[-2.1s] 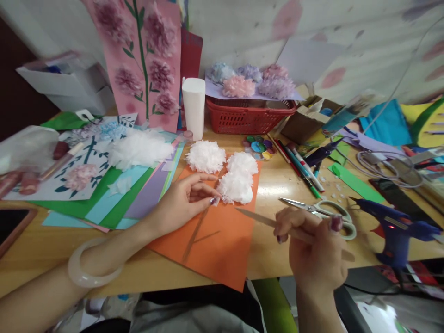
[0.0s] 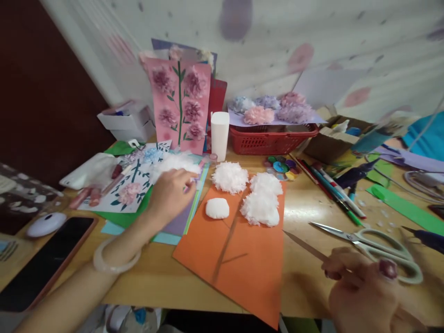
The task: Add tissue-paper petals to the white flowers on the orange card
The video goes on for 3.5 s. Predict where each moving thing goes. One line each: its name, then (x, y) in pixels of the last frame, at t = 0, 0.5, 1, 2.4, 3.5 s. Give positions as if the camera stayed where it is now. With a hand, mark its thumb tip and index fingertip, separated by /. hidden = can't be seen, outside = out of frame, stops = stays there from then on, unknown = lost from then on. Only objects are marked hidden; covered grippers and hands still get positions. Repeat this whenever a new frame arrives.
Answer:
thin wooden stick: (337, 266) (334, 267) (331, 268) (313, 269) (298, 265)
small white tissue-paper petal: hidden (192, 173) (191, 172) (245, 277) (253, 248)
left hand: (193, 183)/(200, 182) (192, 165)/(191, 168) (194, 165)/(195, 169) (253, 262)/(247, 260) (256, 244)/(258, 233)

